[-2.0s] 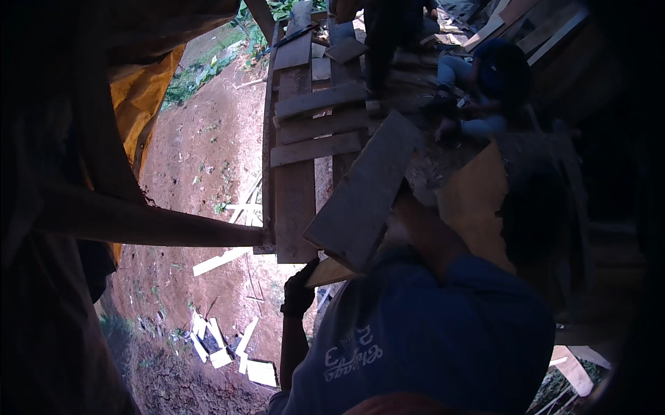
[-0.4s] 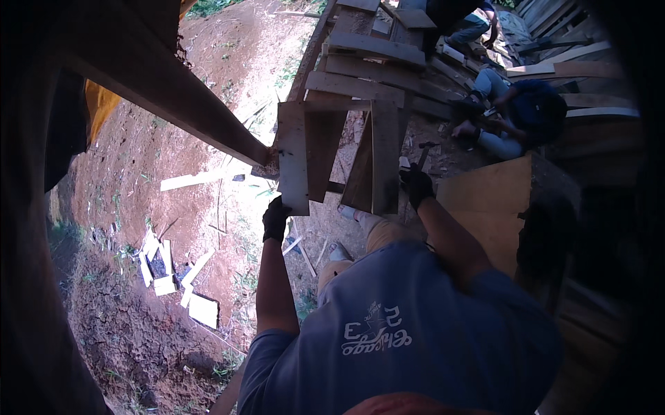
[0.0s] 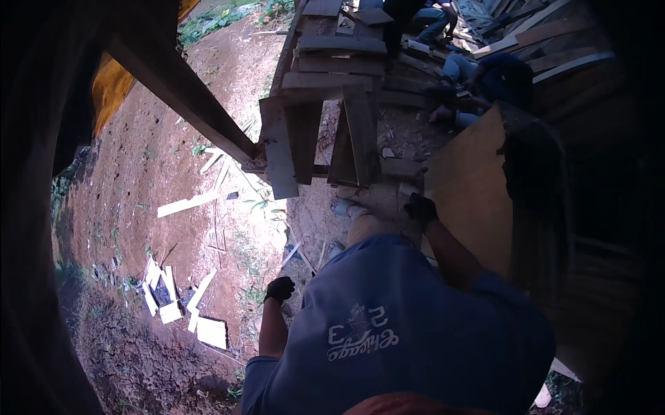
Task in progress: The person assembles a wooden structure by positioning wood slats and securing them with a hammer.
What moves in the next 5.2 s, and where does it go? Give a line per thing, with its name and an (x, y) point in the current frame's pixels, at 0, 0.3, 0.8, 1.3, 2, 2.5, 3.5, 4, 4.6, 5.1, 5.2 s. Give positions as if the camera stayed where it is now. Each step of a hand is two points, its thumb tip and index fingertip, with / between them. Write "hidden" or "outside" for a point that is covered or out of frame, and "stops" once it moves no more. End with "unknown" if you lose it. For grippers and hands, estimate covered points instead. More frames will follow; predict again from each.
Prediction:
hammer: (420, 187) (462, 177) (431, 160) (388, 101) (340, 50) (347, 43) stops
brown wood slat: (327, 81) (327, 81) (327, 81) (327, 81) (327, 81) (318, 82) (329, 72) (329, 81) (306, 141) (311, 151) (308, 150)
left hand: (294, 276)/(295, 272) (296, 296)/(296, 293) (299, 283)/(299, 283) (305, 299)/(304, 301) (335, 251)/(332, 257) (327, 253)/(326, 259) (298, 267)/(297, 269) (300, 173)/(295, 163) (305, 177)/(294, 166) (278, 208)/(270, 202) (284, 220)/(280, 219)
right hand: (407, 205)/(412, 202) (454, 200)/(454, 195) (431, 184)/(431, 181) (389, 118)/(391, 119) (353, 66)/(356, 66) (352, 88)/(350, 74) (361, 79)/(362, 74) (358, 138)/(351, 131) (322, 190)/(312, 186) (323, 188)/(316, 185) (319, 185)/(315, 185)

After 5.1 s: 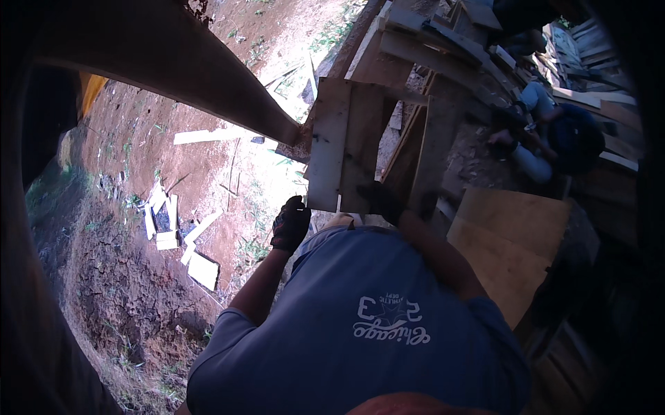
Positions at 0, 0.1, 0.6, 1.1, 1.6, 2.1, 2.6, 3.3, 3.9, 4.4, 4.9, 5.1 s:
pale wood slat: (431, 59) (431, 59) (431, 59) (431, 59) (425, 58) (478, 93) (403, 147) (392, 143) (398, 152) stops
left hand: (307, 210)/(299, 197) (309, 219)/(305, 215) (336, 221)/(334, 216) (304, 239)/(303, 239) (299, 299)/(295, 303) (322, 228)/(319, 213) (360, 190)/(365, 169) (360, 195)/(365, 171) (362, 194)/(368, 169) (358, 194)/(367, 173) (359, 197)/(369, 175) (362, 199)/(373, 179)
right hand: (362, 196)/(355, 188) (359, 193)/(354, 189) (368, 197)/(361, 185) (455, 87)/(465, 75) (443, 81)/(452, 59) (476, 132)/(485, 128) (375, 168)/(403, 162) (366, 159)/(404, 141) (376, 147)/(412, 128) (377, 150)/(410, 129) stops

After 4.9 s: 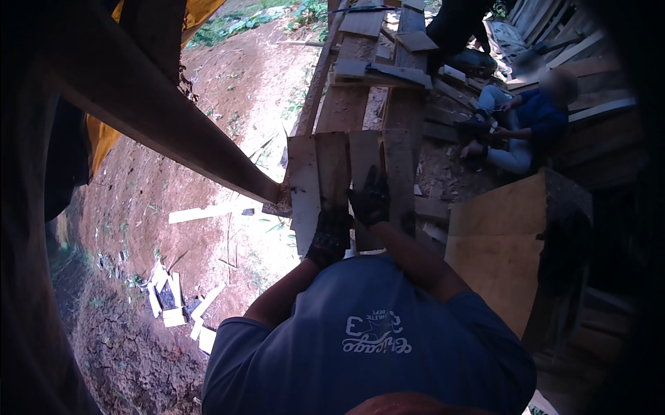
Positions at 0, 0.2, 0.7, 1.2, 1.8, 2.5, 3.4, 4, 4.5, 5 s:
right hand: (350, 190)/(376, 166) (349, 190)/(373, 167) (348, 189)/(373, 167) (349, 190)/(373, 166) (361, 234)/(360, 212) (363, 236)/(358, 217) (362, 237)/(363, 216) (337, 133)/(336, 132) (340, 133)/(341, 125) (379, 231)/(380, 207)

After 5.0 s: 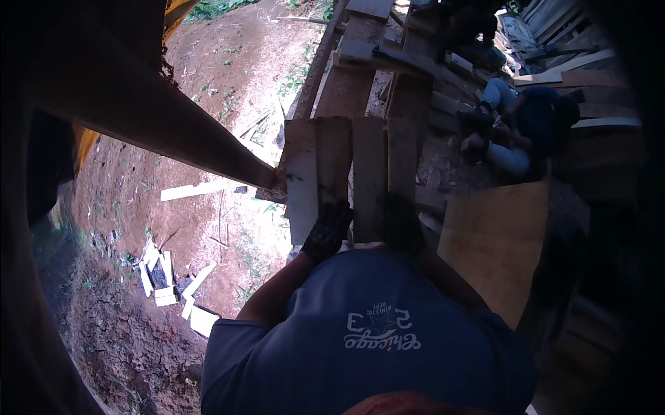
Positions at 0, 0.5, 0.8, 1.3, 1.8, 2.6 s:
right hand: (376, 224)/(379, 200) (363, 233)/(360, 208) stops

